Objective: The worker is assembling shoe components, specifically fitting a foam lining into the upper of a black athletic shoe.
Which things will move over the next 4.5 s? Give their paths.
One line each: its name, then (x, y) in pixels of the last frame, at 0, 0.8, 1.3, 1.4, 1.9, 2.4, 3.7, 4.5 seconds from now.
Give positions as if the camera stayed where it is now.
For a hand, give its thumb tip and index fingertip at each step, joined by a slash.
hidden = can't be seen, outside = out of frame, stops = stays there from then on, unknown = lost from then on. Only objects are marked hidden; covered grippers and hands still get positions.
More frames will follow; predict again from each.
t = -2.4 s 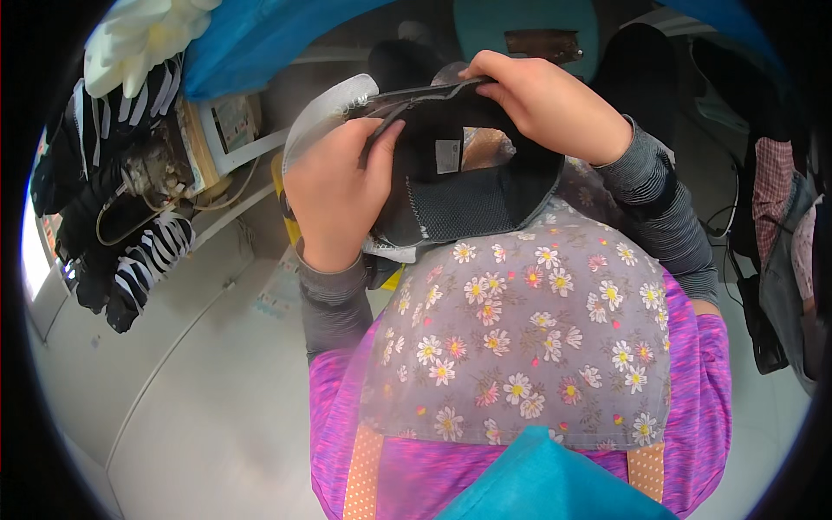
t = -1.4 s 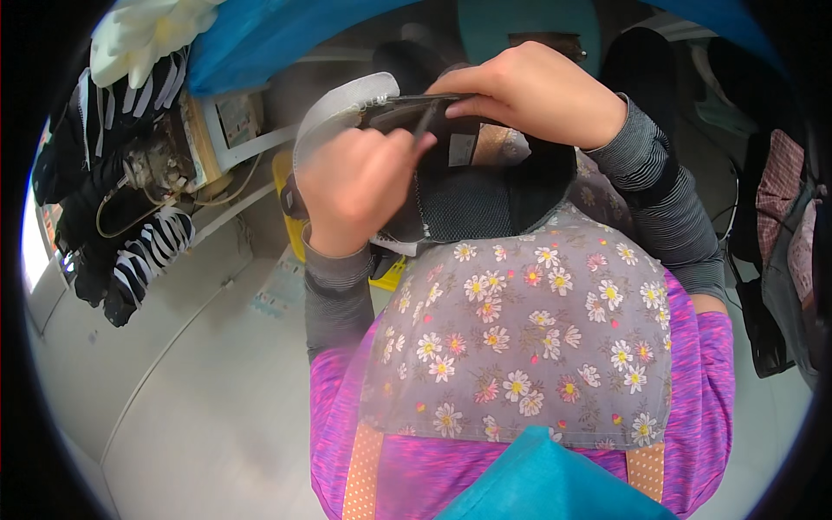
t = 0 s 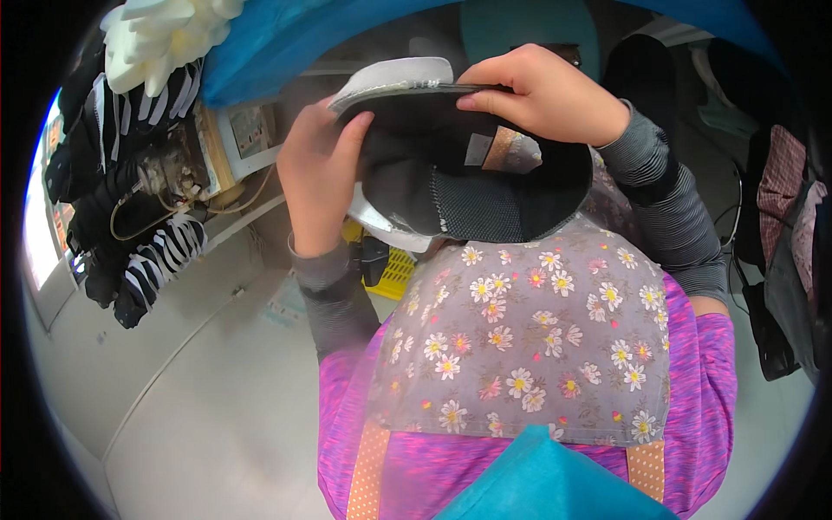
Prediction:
black padded shoe upper with white edge: (455, 159) (432, 140) (274, 119) (268, 125) (282, 108) (282, 186) (583, 62) (695, 188)
left hand: (367, 118)/(341, 128) (321, 139)/(322, 131) (344, 139)/(366, 110) (353, 123)/(382, 92) (320, 63)/(357, 23) (301, 58)/(361, 21) (464, 6)/outside (609, 124)/(586, 106)
right hand: (466, 111)/(463, 92) (480, 113)/(484, 88) (405, 9)/outside (396, 48)/outside (401, 9)/outside (440, 102)/(452, 34) outside (705, 63)/(676, 25)

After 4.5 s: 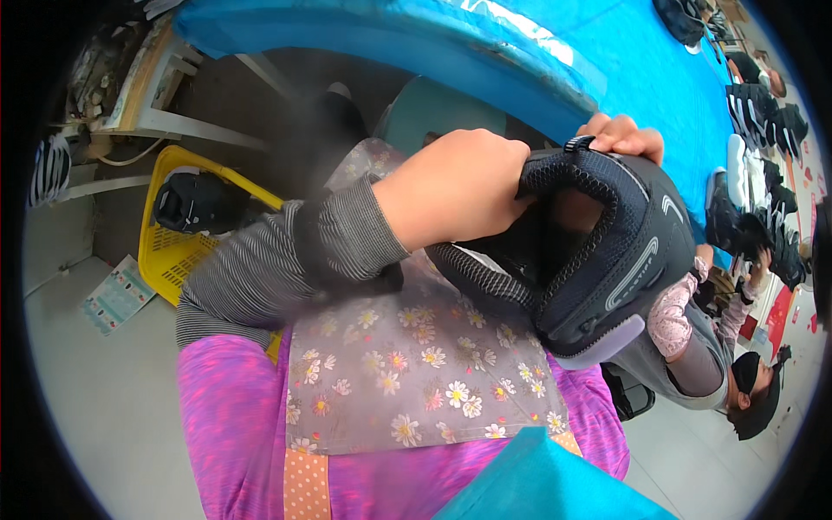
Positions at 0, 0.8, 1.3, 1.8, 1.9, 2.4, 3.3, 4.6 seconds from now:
black padded shoe upper with white edge: (585, 247) (573, 250) (582, 253) (589, 261) (590, 260) (575, 236) (572, 232) (561, 263)
left hand: (521, 197)/(507, 180) (518, 220)/(505, 202) (529, 263)/(505, 236) (509, 244)/(496, 218) (505, 245)/(501, 219) (531, 241)/(513, 204) (518, 264)/(495, 231) (489, 272)/(477, 253)
right hand: (623, 169)/(613, 144) (588, 169)/(599, 132) (608, 177)/(575, 149) (558, 190)/(604, 109) (560, 184)/(573, 118) (578, 144)/(564, 147) (556, 175)/(521, 159) (480, 244)/(474, 203)

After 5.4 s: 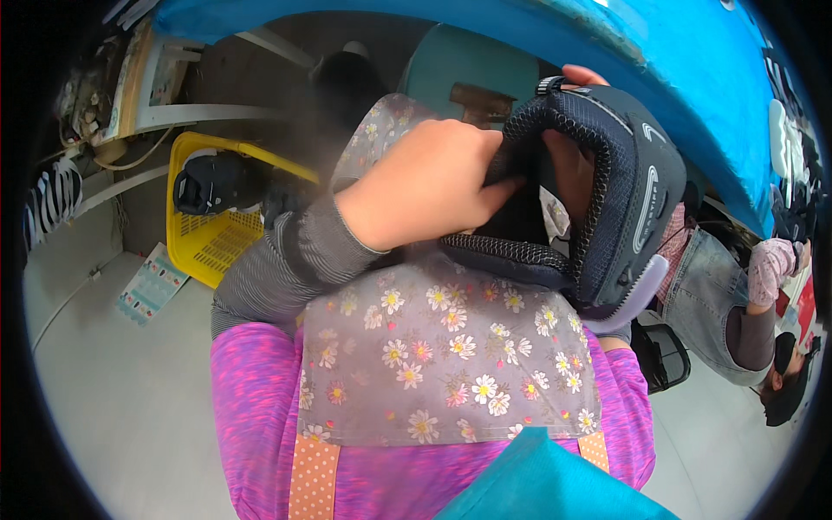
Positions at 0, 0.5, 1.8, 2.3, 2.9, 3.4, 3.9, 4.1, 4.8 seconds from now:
black padded shoe upper with white edge: (585, 201) (573, 208) (559, 206) (568, 214) (595, 201) (611, 205) (611, 207) (594, 211) (616, 193)
left hand: (521, 189)/(487, 181) (492, 196)/(475, 184) (486, 200)/(483, 184) (489, 203)/(488, 183) (541, 223)/(540, 191) (558, 226)/(523, 198) (547, 246)/(508, 207) (530, 168)/(518, 136) (561, 248)/(505, 209)
right hand: (542, 133)/(556, 90) (517, 182)/(520, 167) (510, 157)/(508, 143) (541, 151)/(559, 111) (580, 145)/(552, 125) (617, 121)/(590, 111) (598, 118)/(576, 109) (585, 122)/(569, 90) (565, 111)/(534, 114)

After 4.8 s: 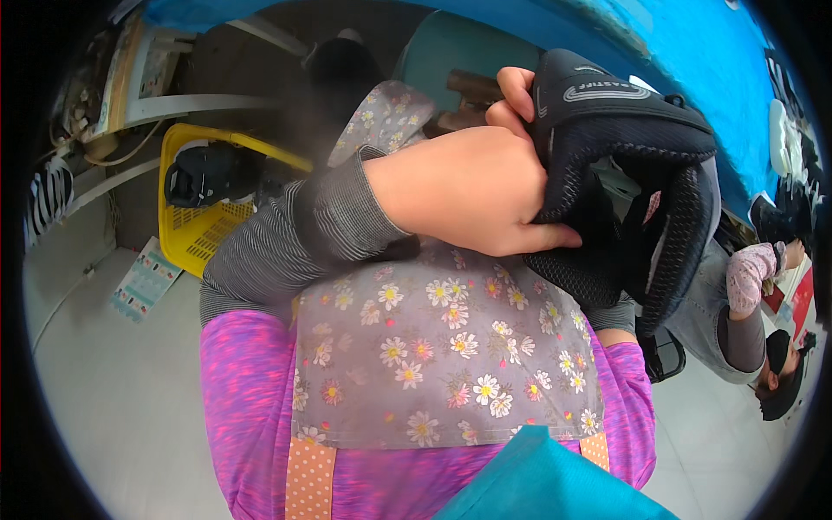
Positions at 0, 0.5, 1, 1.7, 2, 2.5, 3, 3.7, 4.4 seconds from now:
black padded shoe upper with white edge: (621, 188) (614, 177) (610, 201) (590, 201) (588, 196) (615, 159) (611, 156) (621, 172) (376, 9)
left hand: (564, 242)/(506, 201) (563, 227)/(516, 190) (562, 151)/(555, 152) (552, 195)/(525, 202) (491, 166)/(479, 156) (526, 184)/(495, 174) (558, 193)/(525, 169) (544, 127)/(552, 95) outside
right hand: (573, 104)/(539, 105) (560, 100)/(523, 87) (536, 114)/(512, 87) (547, 99)/(509, 56) (598, 109)/(587, 67) (593, 101)/(558, 96) (588, 105)/(553, 97) (589, 98)/(552, 111) (544, 26)/(533, 9)

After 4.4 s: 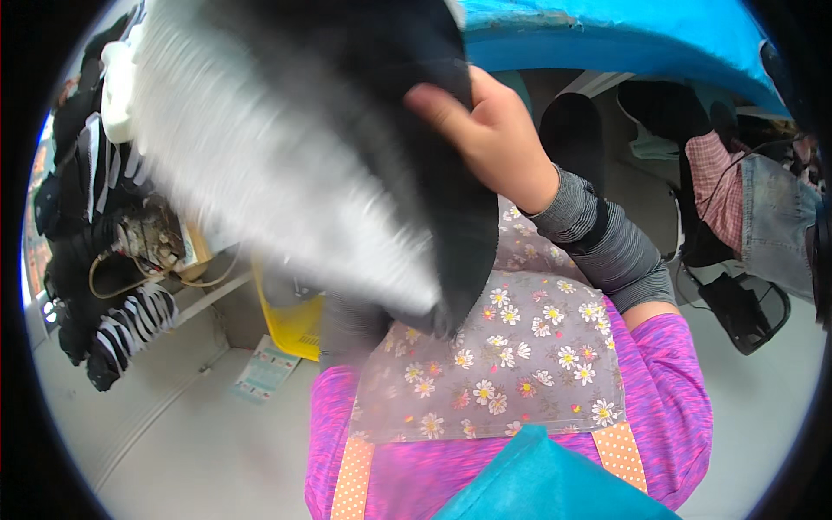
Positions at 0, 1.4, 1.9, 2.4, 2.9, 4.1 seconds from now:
black padded shoe upper with white edge: (331, 149) (336, 307) (373, 326) (367, 328) (288, 275) (522, 83)
left hand: (333, 120)/(357, 100) (301, 161)/(310, 137) (305, 161)/(301, 145) (278, 168)/(282, 136) (288, 138)/(312, 118) (488, 189)/(396, 72)
right hand: (417, 108)/(418, 88) (402, 178)/(405, 146) (395, 187)/(395, 155) (390, 205)/(389, 178) (402, 202)/(406, 192) (476, 138)/(426, 117)

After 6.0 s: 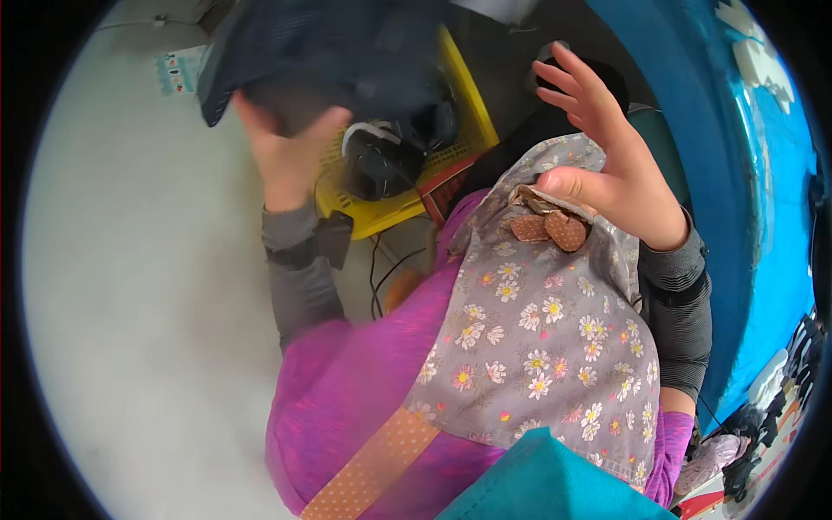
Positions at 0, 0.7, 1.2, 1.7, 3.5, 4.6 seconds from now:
black padded shoe upper with white edge: (325, 58) (359, 165) (374, 155) (370, 162) hidden hidden
left hand: (348, 115)/(274, 74) (364, 190)/(315, 202) (384, 173)/(354, 177) (378, 173)/(347, 178) (774, 148)/(780, 127) (766, 156)/(781, 124)
right hand: (547, 185)/(559, 77) (558, 194)/(554, 153) (566, 204)/(568, 169) (566, 204)/(565, 172) (803, 220)/(801, 216) unknown

